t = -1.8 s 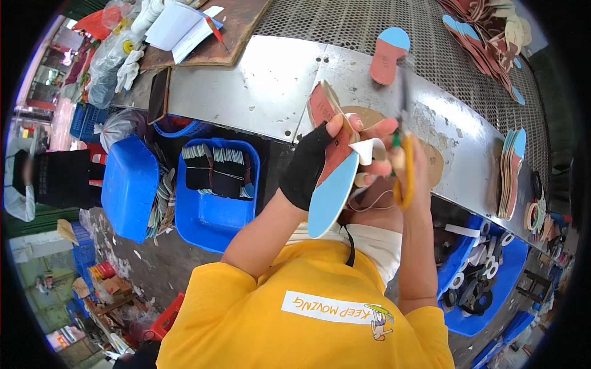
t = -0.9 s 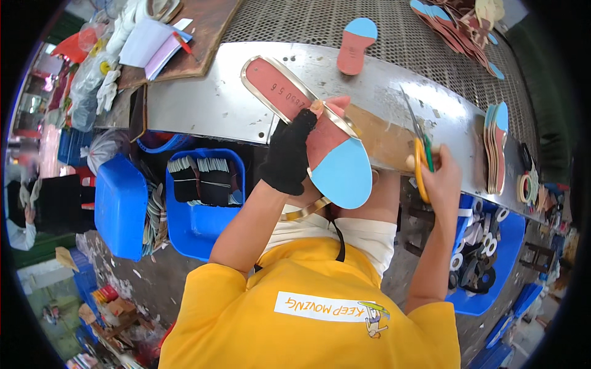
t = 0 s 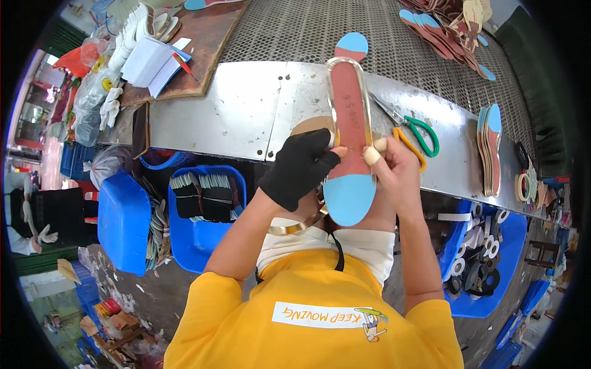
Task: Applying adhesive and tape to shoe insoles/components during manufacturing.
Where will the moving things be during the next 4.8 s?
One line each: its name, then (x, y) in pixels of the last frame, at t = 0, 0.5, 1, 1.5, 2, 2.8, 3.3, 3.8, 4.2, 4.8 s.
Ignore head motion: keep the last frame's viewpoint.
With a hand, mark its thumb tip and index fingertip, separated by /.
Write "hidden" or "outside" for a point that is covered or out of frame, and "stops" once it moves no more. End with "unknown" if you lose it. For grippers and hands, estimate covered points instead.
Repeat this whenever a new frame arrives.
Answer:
red and blue insole: (349, 143) (344, 179) (350, 184) (363, 154) (347, 160) (360, 145) (358, 151) (356, 141) (336, 150) (359, 147)
gold tape strip with white backing: (300, 226) (288, 228) (294, 228) (308, 219) (294, 228) hidden hidden hidden (295, 227) (317, 219)
left hand: (341, 151)/(337, 148) (356, 171)/(352, 163) (360, 177)/(362, 166) (352, 156)/(372, 157) (341, 151)/(340, 118) (354, 177)/(351, 159) (347, 192)/(348, 169) (352, 168)/(353, 159) (323, 112)/(339, 114) (339, 110)/(356, 117)
right hand: (365, 151)/(369, 161) (381, 113)/(373, 140) (357, 131)/(366, 106) (387, 101)/(382, 110) (368, 126)/(364, 131) (352, 116)/(381, 76) (378, 84)/(379, 94) (378, 109)/(374, 118) (386, 143)/(384, 136) (381, 173)/(384, 182)

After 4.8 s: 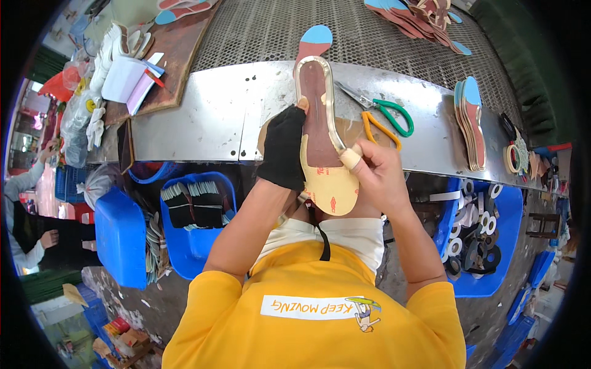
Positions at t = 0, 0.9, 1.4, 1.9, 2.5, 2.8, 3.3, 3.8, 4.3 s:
red and blue insole: (322, 137) (472, 118) stops
red and blue insole: (312, 50) (312, 50) (282, 113) (283, 115) (287, 128) (273, 115) (274, 113) (277, 115) (284, 117)
gold tape strip with white backing: (288, 212) (294, 146) (292, 154) (336, 169) (322, 174) (307, 161) (301, 161) (310, 154) (315, 163)
left hand: (296, 103)/(314, 108) (282, 122)/(292, 125) (285, 139)/(289, 146) (245, 94)/(220, 79) (262, 124)/(261, 111) (268, 119)/(265, 109) (267, 119)/(264, 108) (268, 121)/(271, 108) (271, 124)/(283, 115)
right hand: (344, 159)/(349, 167) (367, 88)/(372, 81) (328, 134)/(329, 110) (379, 120)/(372, 120) (337, 123)/(334, 119) (291, 112)/(289, 105) (286, 110)/(286, 102) (288, 115)/(288, 109) (304, 125)/(310, 120)

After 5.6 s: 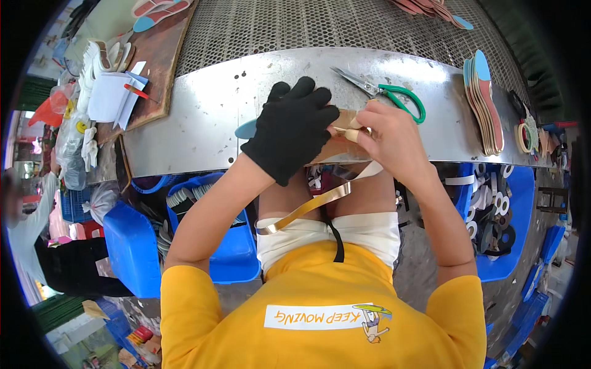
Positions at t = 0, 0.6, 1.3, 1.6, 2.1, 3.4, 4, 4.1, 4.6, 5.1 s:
red and blue insole: (319, 133) (305, 110) (93, 98) (225, 162) (284, 187) (292, 199) (288, 169) (289, 161) (283, 159) (286, 155)
gold tape strip with white backing: (366, 173) (314, 152) (228, 106) (309, 172) (331, 156) (362, 159) (337, 136) (326, 138) (311, 134) (306, 134)
left hand: (329, 132)/(330, 119) (325, 90)/(314, 39) (84, 49)/(98, 42) (287, 161)/(279, 148) (284, 198)/(269, 188) (301, 215)/(289, 219) (287, 147)/(305, 141) (281, 133)/(301, 123) (270, 132)/(284, 103) (265, 108)/(280, 86)
right hand: (357, 133)/(359, 127) (327, 231)/(319, 206) (385, 256)/(376, 241) (381, 147)/(357, 127) (360, 139)/(361, 144) (419, 132)/(414, 130) (351, 162)/(350, 154) (337, 163)/(345, 156) (331, 161)/(335, 153) (324, 152)/(326, 145)

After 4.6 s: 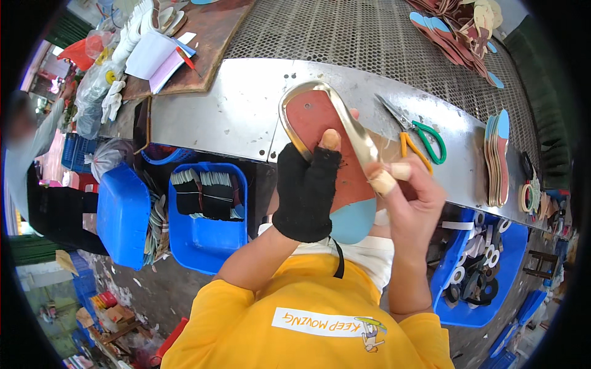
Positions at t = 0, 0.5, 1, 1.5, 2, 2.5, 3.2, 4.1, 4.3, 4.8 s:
scissors with green and yellow handles: (409, 128) (409, 128) (409, 128) (408, 129) (399, 169) (372, 196) (410, 135) stops
red and blue insole: (337, 161) (336, 160) (311, 150) (305, 189) (309, 154) (317, 155) (343, 151) (361, 193) (357, 194) (368, 195)
gold tape strip with white backing: (364, 148) (357, 147) (365, 171) (345, 197) (340, 130) (348, 138) hidden hidden hidden hidden
left hand: (337, 134)/(348, 115) (334, 113)/(346, 99) (331, 138)/(340, 139) (315, 159)/(330, 167) (293, 120)/(314, 120) (308, 123)/(336, 124) (362, 143)/(369, 140) (383, 195)/(379, 183) (380, 197)/(375, 185) (384, 209)/(380, 189)
right hand: (372, 175)/(377, 169) (365, 167)/(369, 161) (372, 165)/(369, 166) (416, 150)/(420, 138) (387, 202)/(396, 177) (349, 226)/(370, 201) (376, 171)/(382, 175) (398, 131)/(399, 148) (395, 143)/(398, 151) (386, 147)/(376, 131)

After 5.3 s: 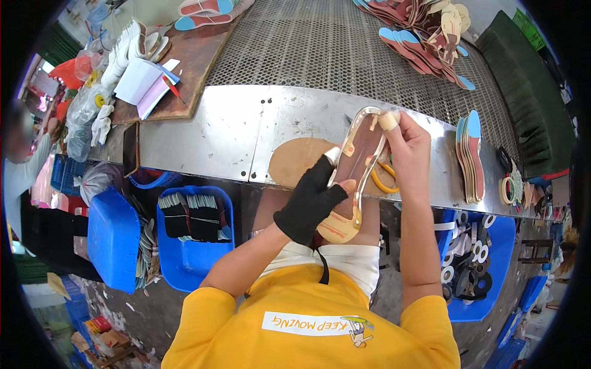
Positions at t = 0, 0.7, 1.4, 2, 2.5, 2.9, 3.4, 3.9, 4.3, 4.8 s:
red and blue insole: (355, 173) (347, 167) (345, 172) (334, 153) (385, 166) (473, 149) stops
red and blue insole: hidden hidden hidden hidden hidden (407, 40) (396, 32) (326, 35) (301, 58) (300, 60)
bunch of red and blue insoles: (415, 53) (415, 53) (415, 53) (415, 53) (415, 53) (415, 53) (417, 51) (348, 53) (339, 71) (335, 73)
gold tape strip with white backing: hidden hidden hidden hidden (354, 218) (324, 185) (313, 176) (311, 173) (307, 157) (308, 178)
left hand: (349, 183)/(345, 146) (339, 195)/(339, 180) (341, 205)/(339, 182) (312, 148)/(328, 149) (343, 170)/(360, 182) (318, 148)/(322, 141) (308, 142)/(309, 147) (307, 146)/(310, 148) (302, 120)/(301, 113) (318, 113)/(314, 107)
right hand: (380, 123)/(376, 128) (364, 129)/(376, 111) (361, 119)/(370, 98) (350, 166)/(349, 159) (417, 160)/(419, 147) (481, 145)/(484, 141) (406, 66)/(408, 54) (345, 67)/(346, 56) (348, 74)/(359, 66) (365, 61)/(372, 61)

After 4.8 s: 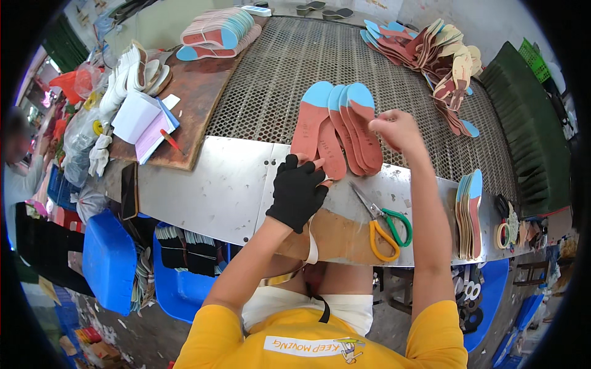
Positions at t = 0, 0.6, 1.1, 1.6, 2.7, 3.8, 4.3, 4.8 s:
red and blue insole: (309, 123) (309, 219) (309, 219) (315, 221) (299, 225) (315, 227) (320, 234) (323, 242)
gold tape strip with white backing: (311, 251) (332, 244) (400, 299) (330, 291) (294, 280) (301, 279) (312, 279) (325, 277)
left hand: (324, 184)/(321, 178) (330, 262)/(328, 228) (316, 304)/(320, 290) (283, 212)/(279, 184) (287, 226)/(287, 215) (302, 235)/(314, 225) (320, 237)/(331, 227) (331, 247)/(335, 238)
right hand: (377, 126)/(383, 123) (345, 250)/(348, 232) (509, 266)/(511, 256) (363, 253)/(362, 248) (308, 223)/(311, 215) (325, 234)/(332, 234) (342, 244)/(347, 239) (366, 251)/(368, 245)

